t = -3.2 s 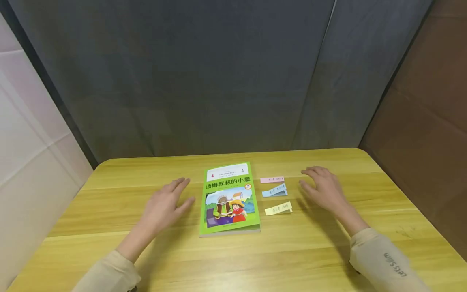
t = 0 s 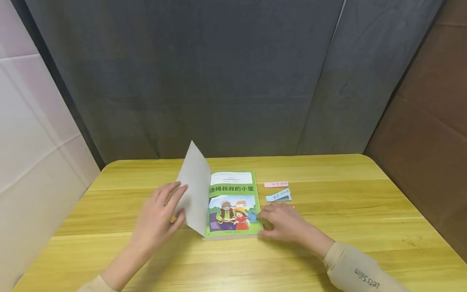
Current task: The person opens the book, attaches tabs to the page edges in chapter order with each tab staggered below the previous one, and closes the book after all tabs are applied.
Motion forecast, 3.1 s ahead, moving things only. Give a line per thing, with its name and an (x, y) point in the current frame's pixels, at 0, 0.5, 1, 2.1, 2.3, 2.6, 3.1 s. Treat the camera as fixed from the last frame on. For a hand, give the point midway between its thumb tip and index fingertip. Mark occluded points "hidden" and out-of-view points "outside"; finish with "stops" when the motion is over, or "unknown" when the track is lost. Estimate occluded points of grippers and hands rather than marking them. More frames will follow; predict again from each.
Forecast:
green illustrated paperback book: (220, 201) (209, 203) stops
left hand: (175, 197) (189, 218) (211, 225) (215, 224) (215, 224) stops

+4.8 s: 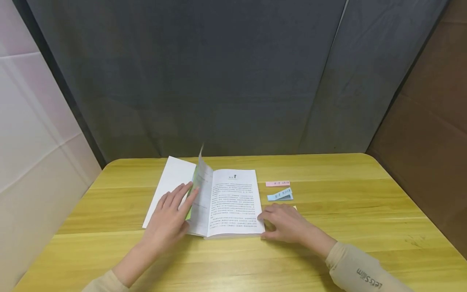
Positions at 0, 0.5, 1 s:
left hand: (181, 203) (180, 207) (195, 218)

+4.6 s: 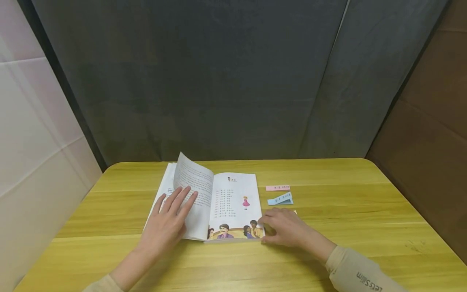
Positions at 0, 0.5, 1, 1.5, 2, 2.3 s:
left hand: (179, 205) (184, 214) (195, 224) (198, 227) (207, 234) (206, 233)

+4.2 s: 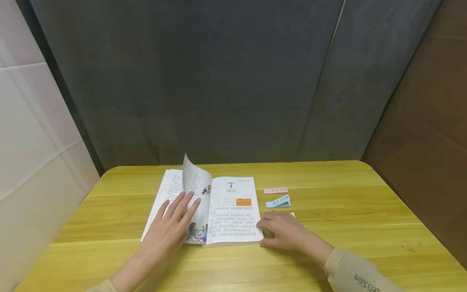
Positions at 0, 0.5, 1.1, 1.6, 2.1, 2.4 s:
left hand: (182, 213) (188, 224) (190, 231) (182, 239) (181, 234) (190, 214)
right hand: (249, 234) (249, 234) (249, 234) (247, 234) (249, 232) (256, 223)

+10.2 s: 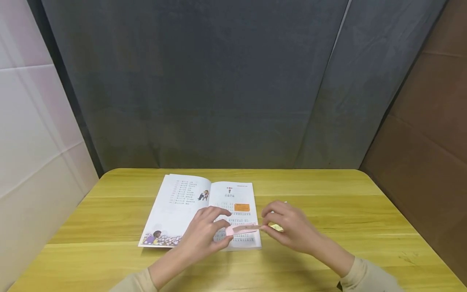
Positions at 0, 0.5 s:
pink sticky tab pad: (241, 230) (246, 216)
single pink sticky tab: (247, 228) (269, 220)
left hand: (220, 233) (226, 216)
right hand: (252, 227) (272, 221)

